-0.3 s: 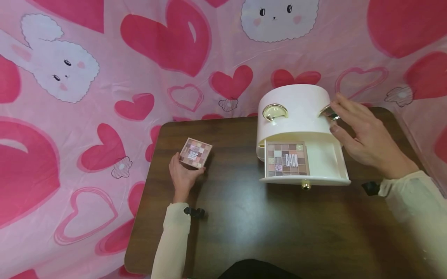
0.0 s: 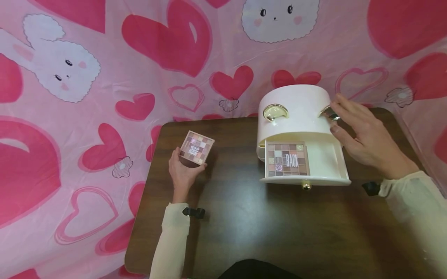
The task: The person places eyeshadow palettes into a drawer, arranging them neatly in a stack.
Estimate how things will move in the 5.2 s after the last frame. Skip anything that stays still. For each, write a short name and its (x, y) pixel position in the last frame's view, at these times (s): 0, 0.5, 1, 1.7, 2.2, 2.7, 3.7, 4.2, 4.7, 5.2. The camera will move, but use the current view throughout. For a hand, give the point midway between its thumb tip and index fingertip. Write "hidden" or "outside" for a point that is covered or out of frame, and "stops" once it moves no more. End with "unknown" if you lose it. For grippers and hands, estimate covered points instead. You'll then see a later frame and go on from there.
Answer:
square eyeshadow palette: (197, 147) (201, 143) (215, 142) (239, 139) (256, 139) (276, 143) (292, 153) stops
left hand: (191, 156) (194, 151) (205, 150) (228, 148) (243, 145) (261, 148) (279, 153) (283, 153) stops

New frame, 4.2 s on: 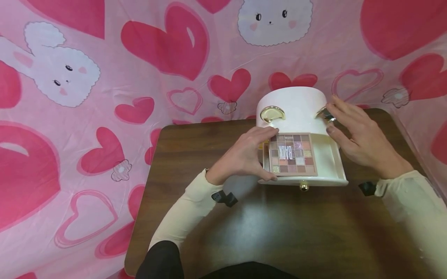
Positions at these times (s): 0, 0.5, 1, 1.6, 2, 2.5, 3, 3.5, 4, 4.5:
square eyeshadow palette: (292, 154) (292, 156) (290, 156) (289, 159) (289, 159) (289, 159) (289, 159) (289, 159) (289, 159) (286, 143)
white drawer with gold knob: (303, 165) (303, 165) (303, 165) (303, 165) (303, 165) (303, 165) (303, 165) (303, 165) (303, 165) (300, 151)
left hand: (280, 154) (282, 157) (280, 157) (278, 157) (280, 159) (294, 175) (310, 196) (313, 202) (313, 201) (311, 177)

